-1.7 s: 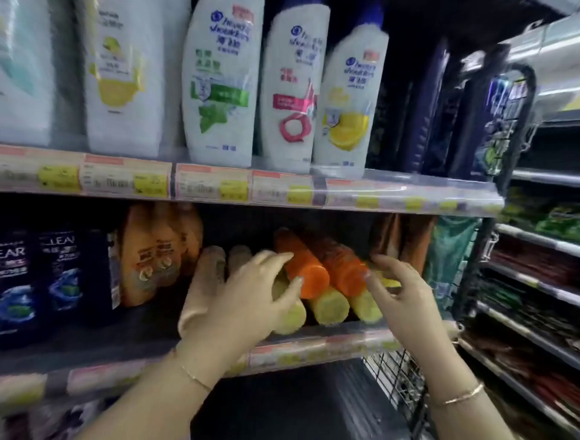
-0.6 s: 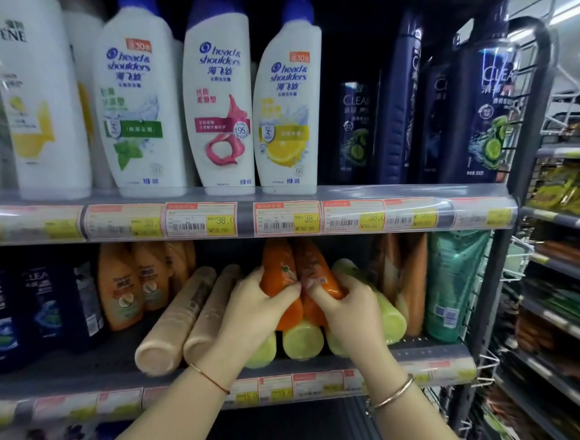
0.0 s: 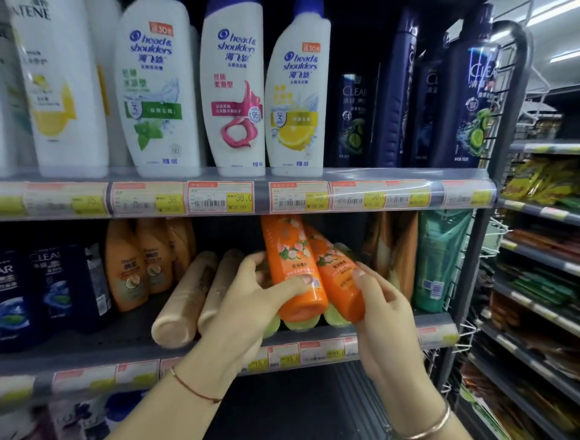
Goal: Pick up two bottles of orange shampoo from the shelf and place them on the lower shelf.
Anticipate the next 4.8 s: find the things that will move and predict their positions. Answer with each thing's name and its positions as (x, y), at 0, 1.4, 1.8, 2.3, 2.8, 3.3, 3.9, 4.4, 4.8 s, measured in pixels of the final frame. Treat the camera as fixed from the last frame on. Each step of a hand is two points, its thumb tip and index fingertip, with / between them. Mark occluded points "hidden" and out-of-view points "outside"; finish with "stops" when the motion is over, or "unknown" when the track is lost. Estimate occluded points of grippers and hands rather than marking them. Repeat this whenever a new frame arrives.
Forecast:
orange shampoo bottle: (292, 266) hidden outside (226, 423) (227, 383) (222, 383) (207, 389) (207, 389) hidden
orange shampoo bottle: (335, 275) hidden outside (283, 410) (277, 388) (265, 391) (234, 394) (231, 394) (226, 399)

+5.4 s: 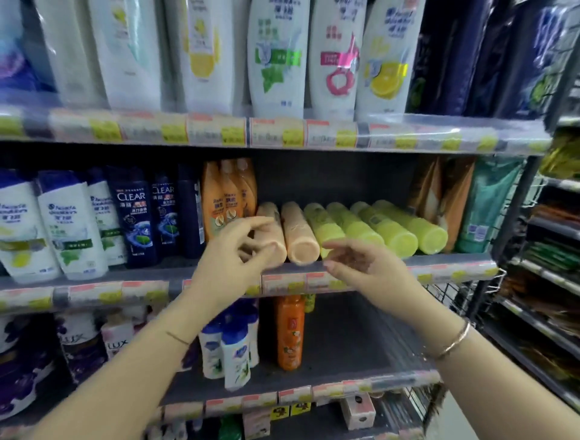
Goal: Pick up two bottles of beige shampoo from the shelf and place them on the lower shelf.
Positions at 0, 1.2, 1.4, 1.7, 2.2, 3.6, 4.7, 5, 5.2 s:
beige shampoo bottle: (269, 233) (268, 233) (268, 232) (269, 232) (266, 227) (295, 306) (337, 316) (326, 308) (322, 303)
beige shampoo bottle: (298, 233) (295, 226) (295, 224) (295, 226) (295, 227) (341, 314) (372, 321) (368, 316) (365, 317)
left hand: (274, 246)/(273, 217) (273, 221)/(257, 227) (281, 223)/(266, 236) (285, 229)/(264, 240) (281, 222)/(264, 232) (310, 340)/(297, 301) (348, 340)/(330, 309) (338, 327)/(314, 302) (334, 321)/(311, 299)
right hand: (324, 269)/(318, 251) (295, 239)/(291, 226) (294, 232)/(296, 219) (283, 221)/(305, 216) (282, 227)/(297, 234) (331, 378)/(330, 325) (365, 359)/(364, 332) (362, 352)/(361, 327) (360, 351)/(359, 326)

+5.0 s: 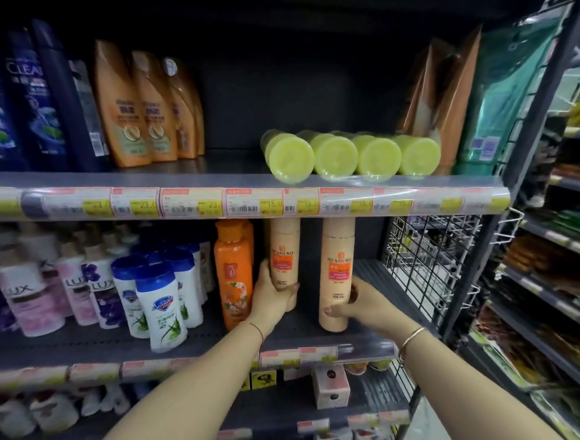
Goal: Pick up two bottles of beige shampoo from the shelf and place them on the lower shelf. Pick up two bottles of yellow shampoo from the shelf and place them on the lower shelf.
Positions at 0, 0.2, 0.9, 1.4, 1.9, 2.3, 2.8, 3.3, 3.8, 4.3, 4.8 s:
beige shampoo bottle: (284, 261) (280, 256) (267, 266) (267, 266) (267, 266) (267, 266) hidden hidden hidden hidden hidden
beige shampoo bottle: (336, 272) (334, 273) (306, 274) (283, 275) (278, 277) stops
yellow shampoo bottle: (286, 154) (286, 154) (286, 154) (286, 154) (286, 154) (286, 154) (290, 173) (291, 177) (263, 176) (268, 175) (269, 162)
yellow shampoo bottle: (329, 152) (329, 152) (329, 152) (329, 152) (329, 152) (329, 152) (319, 151) (321, 154) (294, 151) (298, 155) (302, 143)
left hand: (299, 285)/(274, 256) (295, 279)/(270, 253) (285, 323)/(267, 285) (248, 315)/(245, 289) (240, 305)/(240, 276) (225, 152)/(225, 116) (302, 111)/(260, 150) (305, 127)/(280, 159) (275, 128)/(254, 159) (276, 122)/(248, 148) (273, 127)/(262, 142)
right hand: (325, 315)/(329, 287) (325, 314)/(327, 285) (296, 313)/(307, 275) (272, 314)/(286, 277) (281, 308)/(292, 277) (311, 203)/(310, 173) (318, 123)/(329, 119) (310, 133)/(326, 134) (264, 134)/(285, 132) (270, 115)/(294, 142) (290, 131)/(289, 128)

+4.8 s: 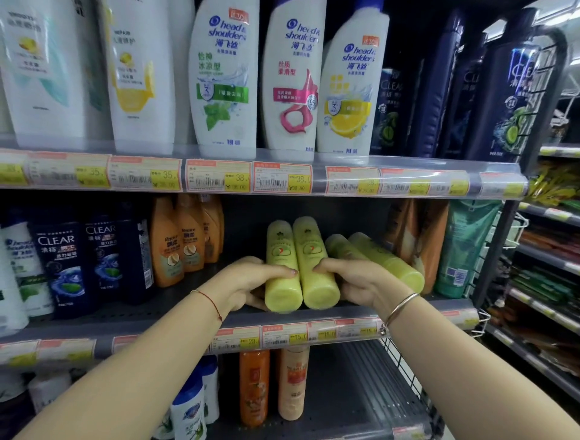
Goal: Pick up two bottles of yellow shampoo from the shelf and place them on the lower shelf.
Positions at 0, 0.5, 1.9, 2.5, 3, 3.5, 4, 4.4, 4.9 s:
yellow shampoo bottle: (282, 266) (289, 262) (343, 400) (328, 346) (321, 341) (324, 348) (315, 353) stops
yellow shampoo bottle: (314, 262) (330, 269) (388, 431) (378, 385) (366, 369) (360, 367) (335, 370) (333, 371) (337, 378)
left hand: (299, 275)/(286, 275) (310, 289)/(284, 261) outside/(334, 390) (340, 384)/(315, 347) (336, 373)/(308, 339) (347, 398)/(312, 359) (326, 434)/(326, 412) (321, 438)/(323, 417) (331, 422)/(331, 398)
right hand: (311, 272)/(308, 262) (332, 283)/(319, 272) outside/(381, 424) (373, 423)/(369, 382) (362, 401)/(361, 361) (355, 398)/(357, 355) (329, 405)/(333, 360) (327, 405)/(331, 365) (344, 402)/(345, 368)

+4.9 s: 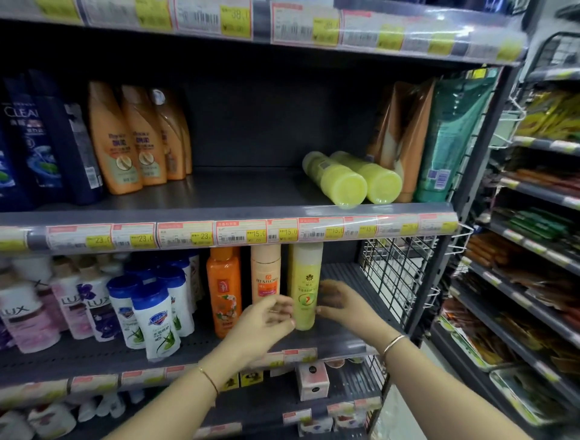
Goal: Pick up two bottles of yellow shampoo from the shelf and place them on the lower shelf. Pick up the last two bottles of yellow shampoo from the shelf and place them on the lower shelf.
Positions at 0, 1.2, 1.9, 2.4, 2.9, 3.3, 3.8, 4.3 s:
yellow shampoo bottle: (334, 179) (333, 181) (304, 178) (308, 177) (312, 168) (327, 142) (336, 193) (357, 297)
yellow shampoo bottle: (369, 178) (360, 175) (339, 182) (338, 181) (341, 168) (358, 169) (378, 219) (416, 306)
left hand: (296, 323)/(298, 303) (345, 150)/(336, 161) (331, 148)/(301, 176) (334, 161)/(308, 169) (336, 155)/(310, 157) (348, 142)/(319, 117) (358, 227)/(333, 178) (376, 351)/(346, 287)
right hand: (317, 314)/(320, 286) (380, 174)/(375, 158) (326, 161)/(349, 177) (328, 169)/(343, 178) (334, 162)/(348, 161) (353, 178)/(356, 161) (388, 266)/(355, 229) (408, 368)/(397, 301)

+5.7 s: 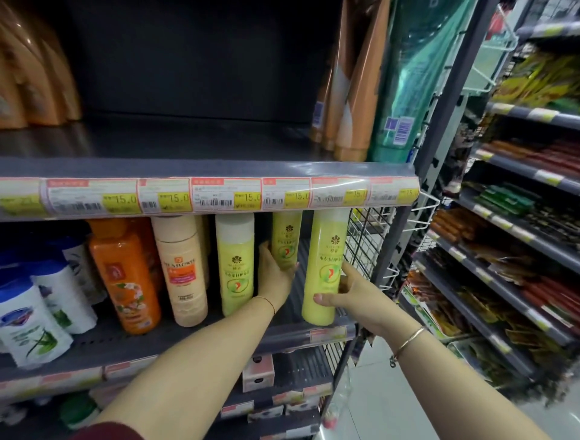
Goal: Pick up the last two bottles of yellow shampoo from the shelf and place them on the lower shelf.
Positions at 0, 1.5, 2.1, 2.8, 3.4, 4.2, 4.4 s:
beige shampoo bottle: (182, 270) (182, 270) (177, 271) (188, 266) (190, 269) stops
yellow shampoo bottle: (324, 267) (295, 259) stops
left hand: (300, 264)/(271, 239) (213, 317)/(214, 293) (196, 319)/(164, 275) (197, 314)/(170, 267) (185, 326)/(163, 283) (141, 320)/(120, 282) (142, 319)/(122, 282)
right hand: (316, 302)/(318, 267) (279, 302)/(298, 258) (217, 316)/(248, 273) (221, 305)/(245, 266) (222, 308)/(252, 268) (277, 306)/(320, 269) (277, 306)/(306, 264)

